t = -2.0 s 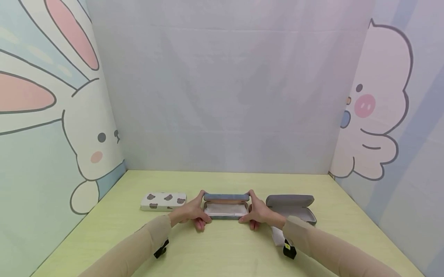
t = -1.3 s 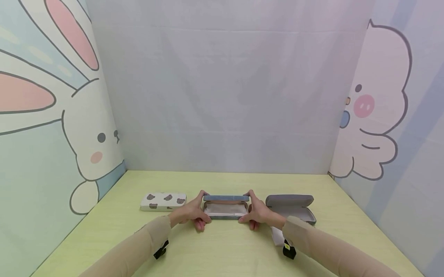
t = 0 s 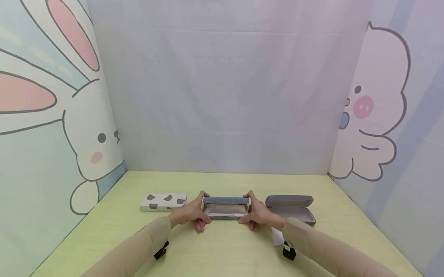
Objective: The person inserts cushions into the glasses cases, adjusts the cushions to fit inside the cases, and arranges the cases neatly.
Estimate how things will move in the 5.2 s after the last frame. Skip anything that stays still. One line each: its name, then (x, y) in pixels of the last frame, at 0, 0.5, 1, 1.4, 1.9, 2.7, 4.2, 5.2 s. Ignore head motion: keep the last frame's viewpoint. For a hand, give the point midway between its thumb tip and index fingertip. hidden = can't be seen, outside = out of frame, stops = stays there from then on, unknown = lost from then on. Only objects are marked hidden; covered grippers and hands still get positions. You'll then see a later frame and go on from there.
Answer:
white cloth cushion: (278, 238) (278, 238) (278, 238) (278, 238) (278, 238) (278, 238) (278, 238) (298, 238)
left hand: (210, 212) (210, 212) (210, 212) (210, 212) (211, 212) (210, 210) (278, 241) (277, 240)
right hand: (241, 211) (241, 212) (241, 212) (241, 212) (241, 212) (243, 209) (324, 237) (323, 238)

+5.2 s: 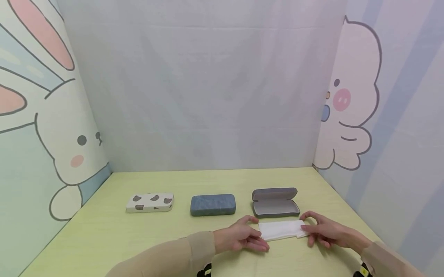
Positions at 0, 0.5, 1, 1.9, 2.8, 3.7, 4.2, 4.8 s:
white cloth cushion: (282, 229) (284, 230) (284, 230) (280, 219) (277, 206) stops
left hand: (262, 232) (265, 235) (266, 237) (261, 224) (259, 210) (258, 209) stops
right hand: (306, 229) (305, 230) (304, 232) (303, 223) (300, 209) stops

